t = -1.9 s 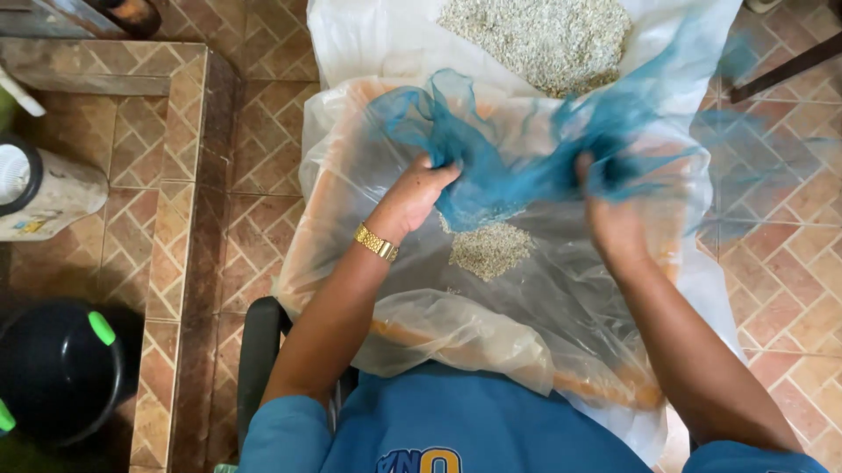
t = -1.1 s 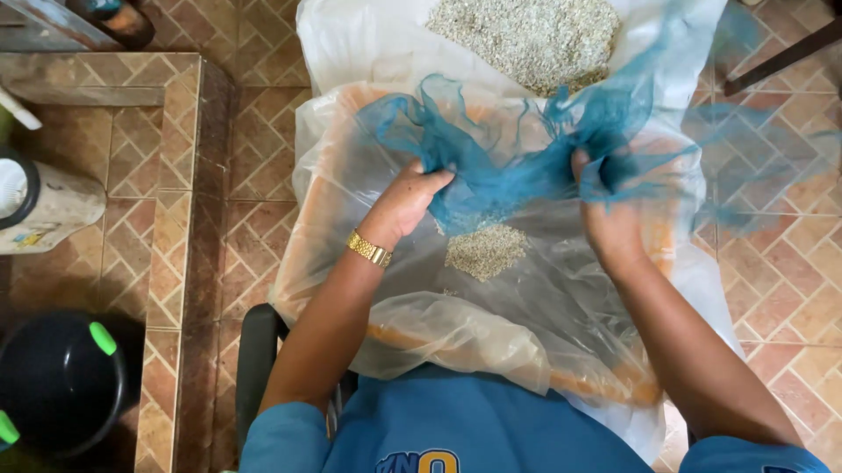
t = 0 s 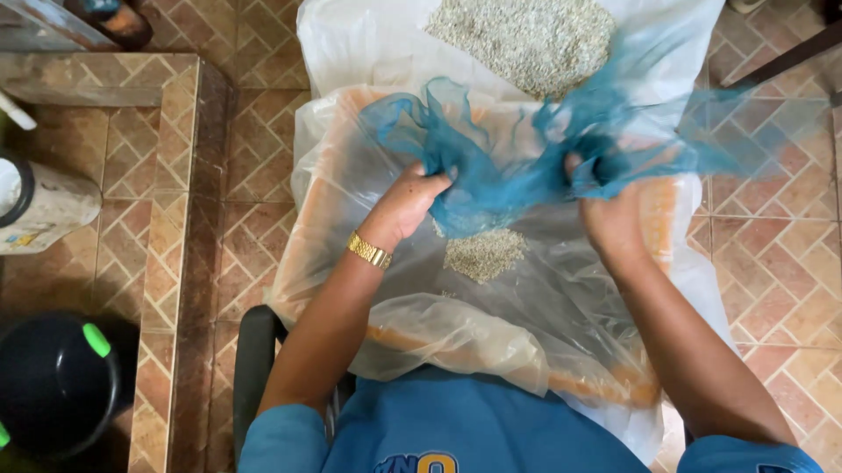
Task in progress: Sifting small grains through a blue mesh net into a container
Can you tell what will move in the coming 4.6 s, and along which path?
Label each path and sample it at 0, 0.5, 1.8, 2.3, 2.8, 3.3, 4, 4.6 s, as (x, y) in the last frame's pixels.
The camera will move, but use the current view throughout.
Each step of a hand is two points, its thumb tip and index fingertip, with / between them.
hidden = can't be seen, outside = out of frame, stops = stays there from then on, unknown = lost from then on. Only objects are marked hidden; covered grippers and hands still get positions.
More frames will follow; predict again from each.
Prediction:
blue mesh net: (537, 171) (516, 169) (535, 170) (536, 160) (550, 170) (552, 141) (568, 138) (552, 147)
left hand: (465, 168)/(462, 173) (468, 165)/(469, 170) (450, 164)/(447, 169) (449, 127)/(463, 123) (482, 140)/(479, 154) (520, 127)/(496, 157) (541, 157)/(538, 115) (474, 163)/(519, 154)
right hand: (573, 156)/(577, 150) (539, 176)/(537, 167) (571, 134)/(588, 137) (601, 146)/(613, 116) (584, 167)/(596, 138) (569, 174)/(582, 151) (528, 170)/(548, 144) (580, 162)/(584, 134)

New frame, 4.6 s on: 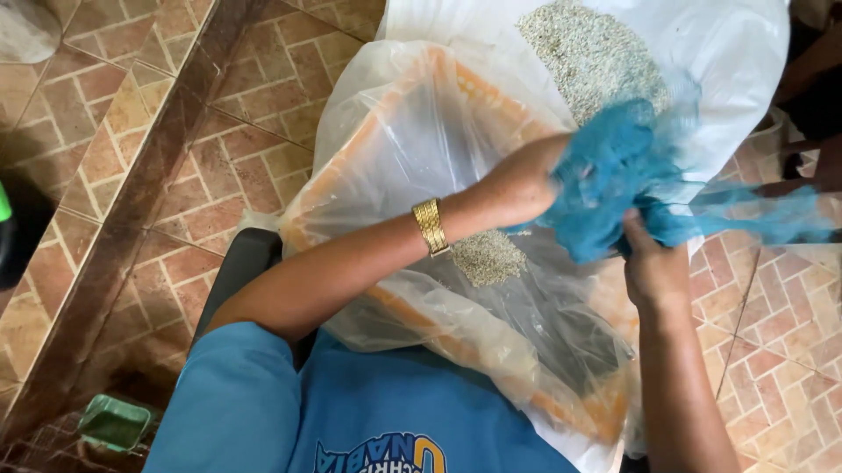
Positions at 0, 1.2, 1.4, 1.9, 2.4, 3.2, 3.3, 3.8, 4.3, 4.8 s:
blue mesh net: (625, 184) (604, 204) (604, 203) (584, 203) (600, 204) (590, 210) (599, 208) (584, 205) (598, 200) (587, 202)
left hand: (592, 169)/(604, 178) (543, 153)/(500, 171) (541, 159)/(501, 179) (527, 160)/(536, 169) (530, 156)/(504, 178) (536, 162)/(547, 160) (536, 159)/(543, 155) (533, 163)/(540, 157) (531, 157)/(507, 178) (530, 163)/(538, 165)
right hand: (628, 208)/(636, 184) (673, 210)/(690, 206) (665, 211)/(675, 207) (618, 219)/(633, 194) (665, 207)/(685, 188) (640, 214)/(650, 203) (657, 206)/(673, 190) (613, 220)/(626, 194) (655, 203)/(680, 185) (623, 214)/(639, 188)

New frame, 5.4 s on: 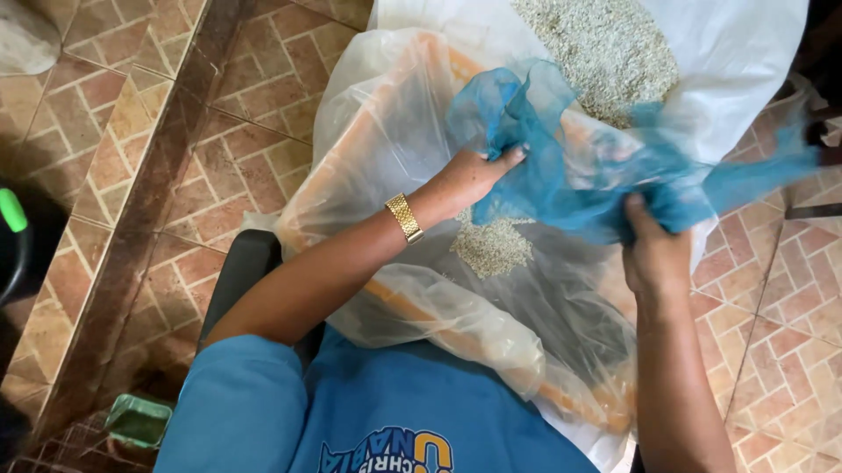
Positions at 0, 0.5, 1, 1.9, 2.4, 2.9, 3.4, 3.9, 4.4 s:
blue mesh net: (592, 191) (594, 189) (551, 189) (593, 198) (590, 199) (574, 195) (570, 192) (559, 195) (558, 195)
left hand: (523, 148)/(534, 149) (523, 145)/(530, 153) (532, 145)/(529, 141) (522, 153)/(522, 149) (525, 165)/(518, 152) (534, 164)/(519, 152) (536, 159)/(525, 144) (530, 163)/(528, 146) (529, 164)/(527, 149)
right hand: (631, 196)/(652, 171) (650, 190)/(672, 167) (571, 223)/(596, 190) (643, 190)/(671, 180) (634, 191)/(675, 180) (610, 203)/(649, 190) (599, 197)/(639, 194) (591, 194)/(615, 194) (593, 213)/(614, 195)

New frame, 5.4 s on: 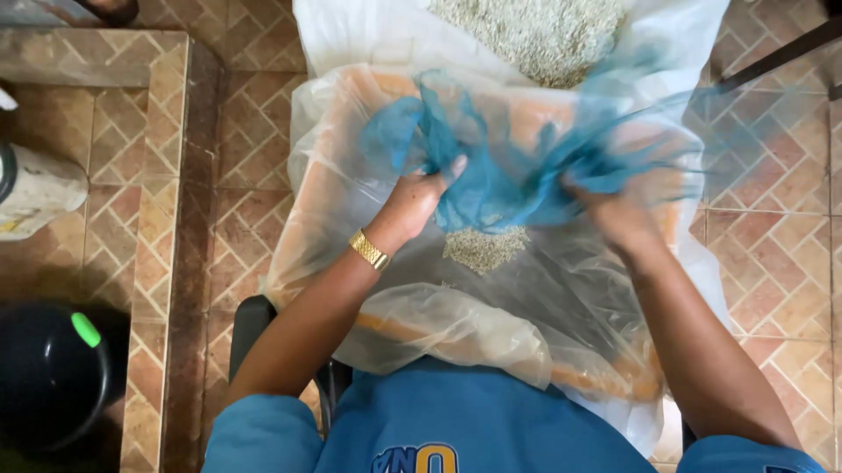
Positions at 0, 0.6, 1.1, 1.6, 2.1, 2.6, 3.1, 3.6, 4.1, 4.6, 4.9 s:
blue mesh net: (516, 173) (516, 174) (554, 144) (545, 148) (547, 122) (532, 137) (527, 144) (559, 165) (563, 166) (531, 156) (548, 125)
left hand: (475, 155)/(473, 147) (477, 163)/(475, 148) (485, 136)/(482, 108) (484, 140)/(484, 115) (483, 87)/(484, 67) (391, 86)/(451, 92) (434, 117)/(427, 97) (470, 109)/(465, 161) (486, 167)/(482, 155) (448, 126)/(445, 119) (470, 90)/(467, 75)
right hand: (553, 171)/(581, 152) (555, 172)/(582, 151) (592, 127)/(626, 96) (573, 143)/(626, 112) (601, 119)/(620, 101) (603, 146)/(622, 121) (591, 165)/(606, 134) (614, 147)/(624, 125) (623, 151)/(626, 137) (572, 160)/(581, 150) (605, 140)/(615, 120)

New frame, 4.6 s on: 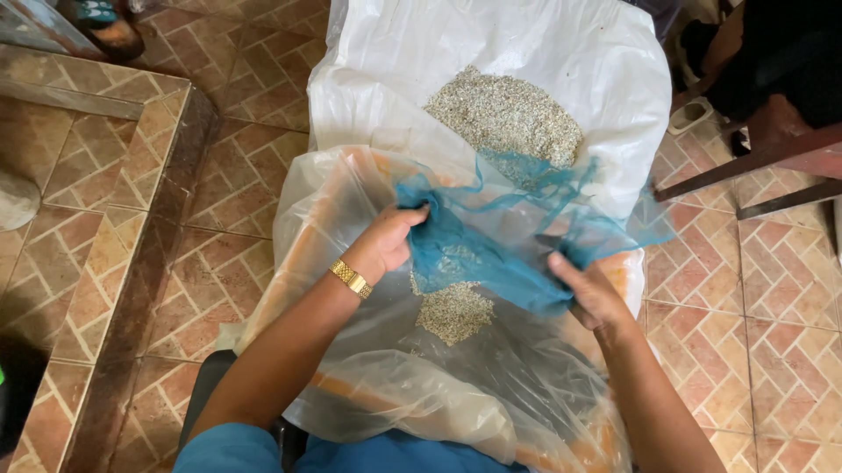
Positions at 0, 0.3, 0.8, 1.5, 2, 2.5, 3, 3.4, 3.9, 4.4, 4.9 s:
blue mesh net: (507, 243) (523, 219) (536, 144) (525, 201) (532, 210) (524, 240) (522, 235) (524, 243) (522, 249) (520, 247) (509, 242)
left hand: (436, 208)/(432, 200) (462, 185)/(459, 170) (474, 120)/(460, 70) (433, 195)/(459, 134) (451, 206)/(470, 152) (440, 241)/(454, 195) (444, 242)/(469, 191) (438, 240)/(465, 190) (448, 242)/(478, 194) (463, 220)/(473, 203) (408, 221)/(419, 195)
right hand: (542, 252)/(548, 243) (569, 238)/(577, 221) (576, 160)/(584, 154) (564, 221)/(560, 214) (586, 224)/(569, 214) (570, 265)/(568, 265) (540, 273)/(520, 255) (527, 314)/(524, 280) (506, 242)/(507, 206) (504, 197)/(484, 187) (545, 189)/(526, 169)

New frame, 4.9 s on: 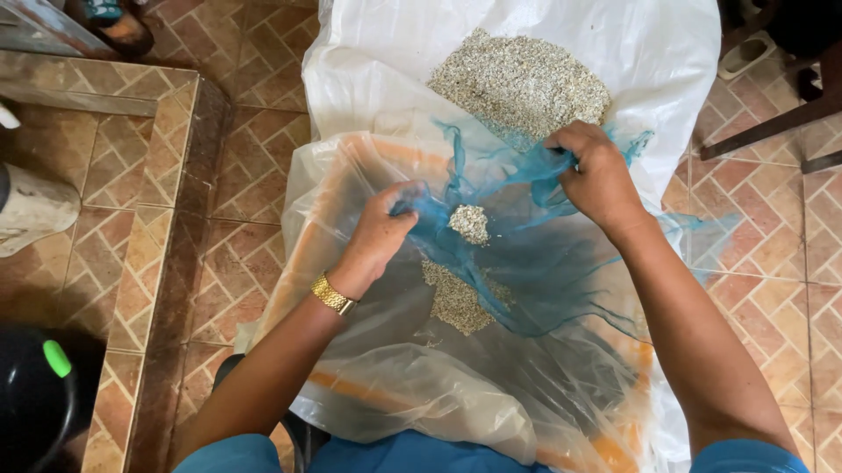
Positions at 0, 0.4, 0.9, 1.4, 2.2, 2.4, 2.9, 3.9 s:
left hand: (415, 213)/(426, 184) (437, 213)/(426, 187) (429, 196)/(436, 200) (453, 187)/(464, 189) (448, 179)/(459, 168) (421, 171)/(429, 177) (416, 156)/(428, 160) (439, 239)/(443, 258)
right hand: (567, 166)/(544, 146) (576, 152)/(564, 141) (581, 151)/(572, 141) (542, 168)/(518, 137) (473, 208)/(467, 188) (481, 204)/(482, 189) (473, 208)/(461, 176) (482, 182)/(469, 165)

